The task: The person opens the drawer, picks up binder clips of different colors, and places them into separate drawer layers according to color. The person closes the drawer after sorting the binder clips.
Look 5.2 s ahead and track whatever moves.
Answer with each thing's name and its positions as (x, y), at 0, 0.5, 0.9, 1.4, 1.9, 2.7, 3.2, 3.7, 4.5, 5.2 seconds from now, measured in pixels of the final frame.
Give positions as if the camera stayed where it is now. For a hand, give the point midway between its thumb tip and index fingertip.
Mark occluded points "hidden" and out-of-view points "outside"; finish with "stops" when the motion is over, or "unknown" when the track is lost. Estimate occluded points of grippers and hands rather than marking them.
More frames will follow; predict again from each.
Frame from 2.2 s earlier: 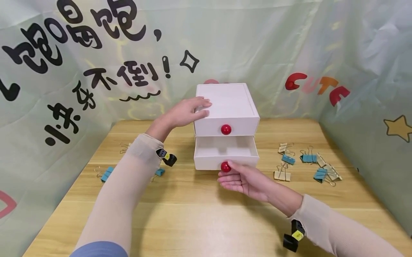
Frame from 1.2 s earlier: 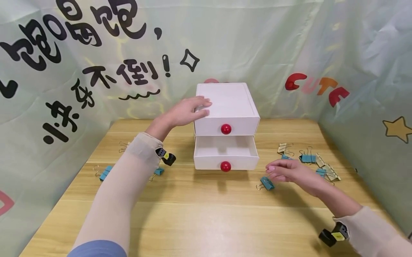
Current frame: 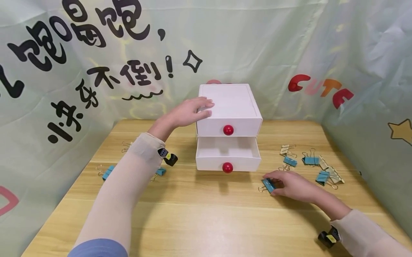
blue binder clip: (268, 186) (269, 181) (270, 176) (272, 167) (267, 158) (243, 149) (236, 150) (226, 156) stops
right hand: (271, 186) (272, 182) (274, 177) (276, 168) (272, 158) (246, 150) (238, 151) (243, 151) (272, 155) (292, 158)

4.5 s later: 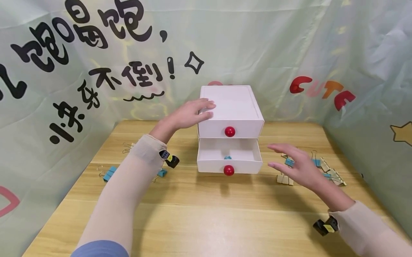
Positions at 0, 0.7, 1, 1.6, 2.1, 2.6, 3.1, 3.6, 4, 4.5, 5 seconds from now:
blue binder clip: (290, 163) (290, 163) (290, 163) (290, 163) (290, 163) (287, 162) (286, 160) (283, 155) (279, 153) (268, 149) (253, 146)
right hand: (273, 157) (293, 160) (295, 162) (293, 165) (291, 163) (293, 160) (293, 157) (292, 151) (288, 150) (277, 146) (260, 143)

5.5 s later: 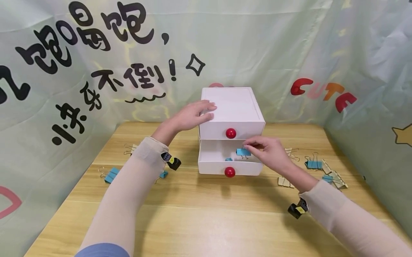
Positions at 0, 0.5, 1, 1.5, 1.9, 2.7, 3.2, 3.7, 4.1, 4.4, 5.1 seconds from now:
blue binder clip: (328, 178) (328, 178) (328, 178) (328, 178) (328, 178) (328, 178) (328, 178) (328, 184) stops
right hand: (248, 148) (249, 149) (268, 149) (290, 153) (315, 156) (330, 167) (327, 177) (322, 184) (328, 190) (329, 191) (327, 186)

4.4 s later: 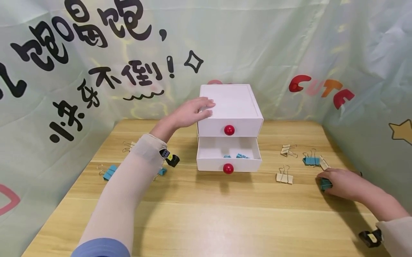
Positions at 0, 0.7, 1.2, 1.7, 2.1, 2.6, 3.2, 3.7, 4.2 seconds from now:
blue binder clip: (326, 184) (323, 182) (306, 170) (294, 163) (291, 156) (278, 150) (259, 146) (243, 147) (230, 150)
right hand: (327, 187) (324, 183) (307, 171) (296, 165) (293, 156) (281, 152) (261, 150) (245, 151) (232, 152)

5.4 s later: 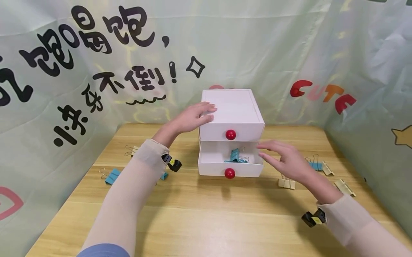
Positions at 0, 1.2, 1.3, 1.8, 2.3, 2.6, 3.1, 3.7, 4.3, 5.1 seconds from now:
blue binder clip: (316, 166) (316, 166) (316, 166) (316, 166) (316, 166) (316, 166) (316, 166) (315, 168) (308, 168) (296, 167)
right hand: (263, 153) (301, 161) (303, 161) (314, 158) (319, 156) (320, 157) (318, 161) (318, 165) (310, 162) (300, 163)

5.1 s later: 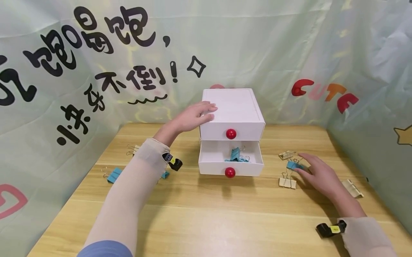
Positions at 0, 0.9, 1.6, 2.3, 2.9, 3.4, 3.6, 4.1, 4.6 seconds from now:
blue binder clip: (295, 166) (290, 173) (285, 161) (269, 151) (245, 149) (229, 153) (226, 155) (222, 158) (222, 158)
right hand: (301, 162) (294, 172) (292, 158) (277, 148) (253, 146) (234, 149) (230, 151) (236, 147) (253, 132)

